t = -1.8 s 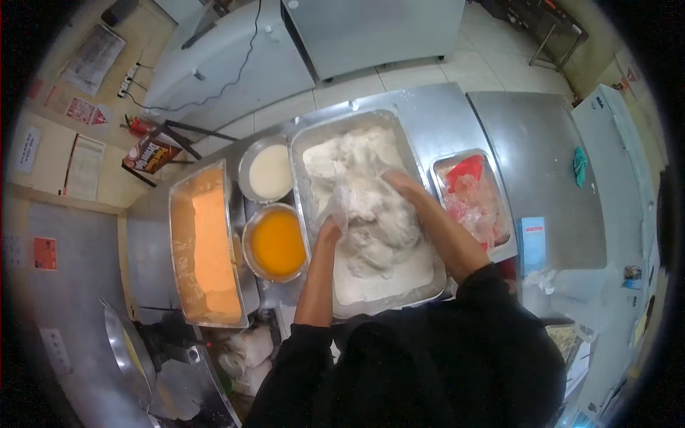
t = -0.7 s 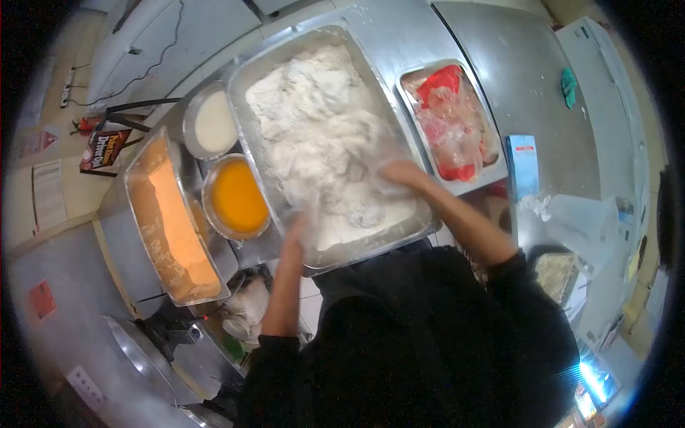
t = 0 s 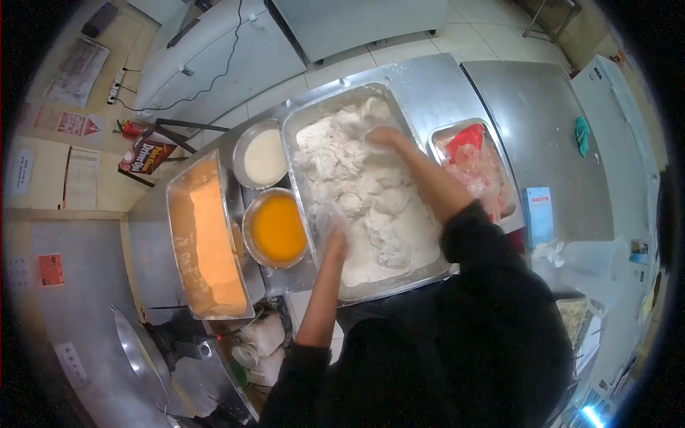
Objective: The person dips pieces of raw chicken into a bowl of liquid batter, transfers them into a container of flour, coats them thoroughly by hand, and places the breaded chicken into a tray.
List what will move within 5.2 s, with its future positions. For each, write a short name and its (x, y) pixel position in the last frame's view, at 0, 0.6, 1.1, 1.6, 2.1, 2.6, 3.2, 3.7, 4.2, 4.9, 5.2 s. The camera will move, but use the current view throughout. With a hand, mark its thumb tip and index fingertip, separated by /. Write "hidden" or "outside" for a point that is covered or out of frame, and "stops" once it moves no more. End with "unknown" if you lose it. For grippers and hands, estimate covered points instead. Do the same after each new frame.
left hand: (338, 223)/(338, 217) (338, 225)/(336, 220) (323, 193)/(337, 197) (332, 195)/(332, 191) (336, 215)/(334, 205) (314, 185)/(318, 179) (323, 192)/(328, 185) (350, 193)/(356, 183) (381, 240)/(377, 227) (368, 254)/(367, 246) (392, 250)/(391, 238)
right hand: (351, 131)/(352, 124) (334, 124)/(330, 116) (354, 135)/(358, 138) (307, 156)/(316, 144) (344, 139)/(352, 132) (375, 119)/(362, 124) (389, 141)/(374, 142) (390, 147)/(377, 147) (383, 233)/(383, 230) (373, 227)/(370, 209) (367, 195)/(383, 192)

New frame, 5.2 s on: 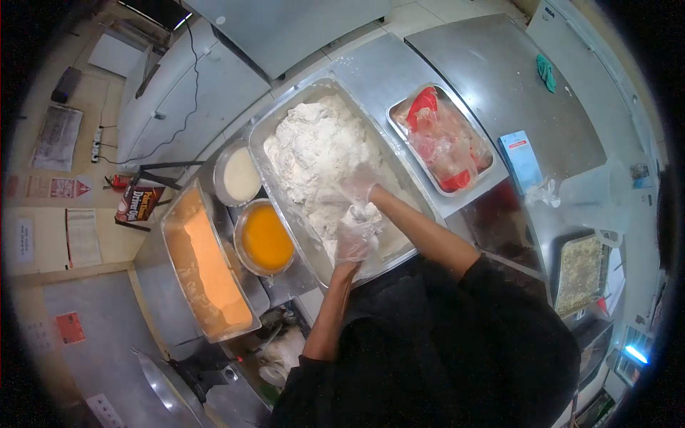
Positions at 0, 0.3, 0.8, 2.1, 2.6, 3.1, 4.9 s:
left hand: (369, 228)/(365, 217) (353, 237)/(355, 229) (338, 216)/(351, 213) (316, 177)/(311, 172) (312, 187)/(312, 180) (302, 208)/(303, 204) (333, 211)/(333, 198)
right hand: (334, 182)/(352, 177) (344, 173)/(349, 163) (356, 212)/(357, 206) (320, 134)/(325, 127) (316, 152)/(326, 143) (332, 145)/(336, 149) (348, 180)/(345, 186)

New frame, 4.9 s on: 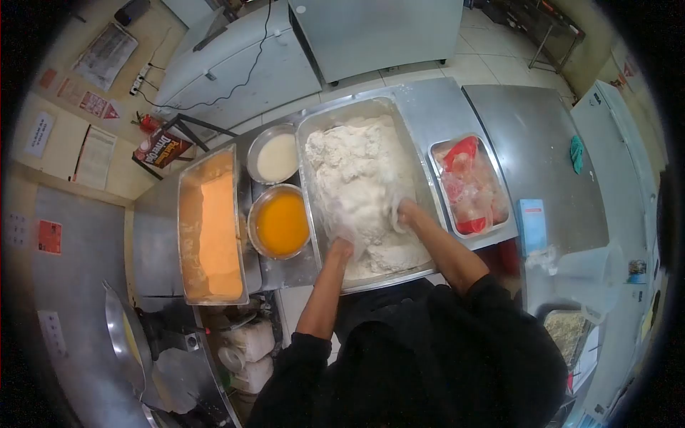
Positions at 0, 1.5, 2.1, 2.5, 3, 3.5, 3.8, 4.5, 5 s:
left hand: (355, 217)/(358, 207) (359, 232)/(358, 229) (351, 223)/(346, 218) (334, 186)/(332, 185) (348, 214)/(343, 209) (339, 200)/(337, 199) (348, 180)/(341, 181) (342, 168)/(331, 165) (339, 185)/(333, 184)
right hand: (379, 193)/(374, 199) (393, 231)/(401, 221) (392, 194)/(398, 189) (374, 193)/(375, 193) (368, 171)/(374, 165) (374, 167)/(377, 164) (357, 158)/(359, 146) (336, 158)/(335, 139) (344, 155)/(354, 150)

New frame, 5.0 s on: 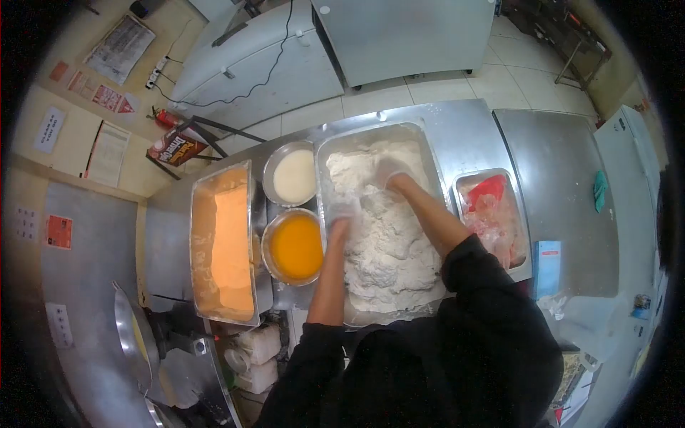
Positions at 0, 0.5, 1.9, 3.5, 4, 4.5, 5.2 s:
left hand: (358, 214)/(352, 211) (351, 218)/(348, 216) (351, 213)/(353, 207) (384, 267)/(384, 257) (378, 293)/(373, 291) (380, 281)/(380, 272) (375, 258)/(368, 255)
right hand: (366, 185)/(376, 177) (366, 173)/(362, 171) (384, 183)/(382, 194) (398, 257)/(412, 254) (417, 281)/(427, 275) (405, 263)/(410, 254) (404, 239)/(414, 229)

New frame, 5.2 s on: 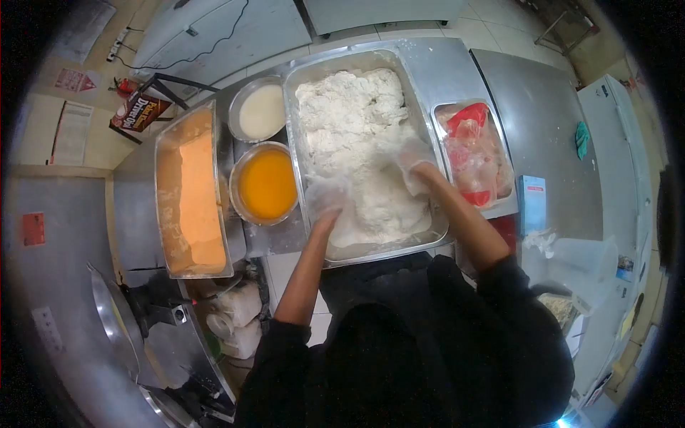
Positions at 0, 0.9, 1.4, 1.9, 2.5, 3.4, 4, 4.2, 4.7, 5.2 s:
left hand: (353, 183)/(345, 183) (359, 167)/(355, 160) (329, 138)/(328, 132) (338, 174)/(337, 172) (337, 152)/(334, 153) (326, 153)/(324, 145) (335, 153)/(333, 150) (346, 181)/(346, 181) (338, 159)/(337, 162) (328, 148)/(345, 145)
right hand: (384, 160)/(393, 152) (352, 157)/(362, 150) (381, 129)/(389, 128) (382, 148)/(389, 147) (363, 134)/(367, 132) (360, 110)/(374, 111) (369, 117)/(388, 121) (376, 155)/(384, 152) (377, 115)/(387, 121) (375, 129)/(365, 139)

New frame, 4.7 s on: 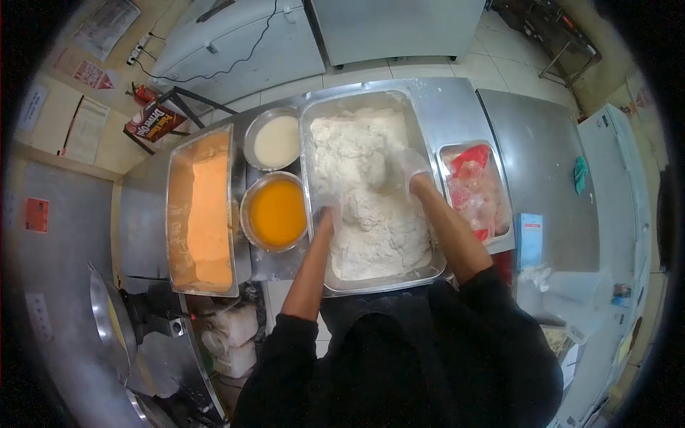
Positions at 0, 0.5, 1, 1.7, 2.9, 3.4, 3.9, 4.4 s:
left hand: (347, 195)/(346, 197) (338, 184)/(355, 181) (364, 234)/(369, 231) (368, 243)/(373, 240) (358, 243)/(355, 236) (362, 217)/(363, 216) (336, 213)/(344, 212) (347, 196)/(358, 195)
right hand: (387, 155)/(395, 160) (384, 169)/(374, 178) (383, 235)/(397, 227) (377, 247)/(382, 242) (394, 232)/(399, 232) (382, 212)/(395, 208) (388, 201)/(396, 189) (395, 202)/(392, 200)

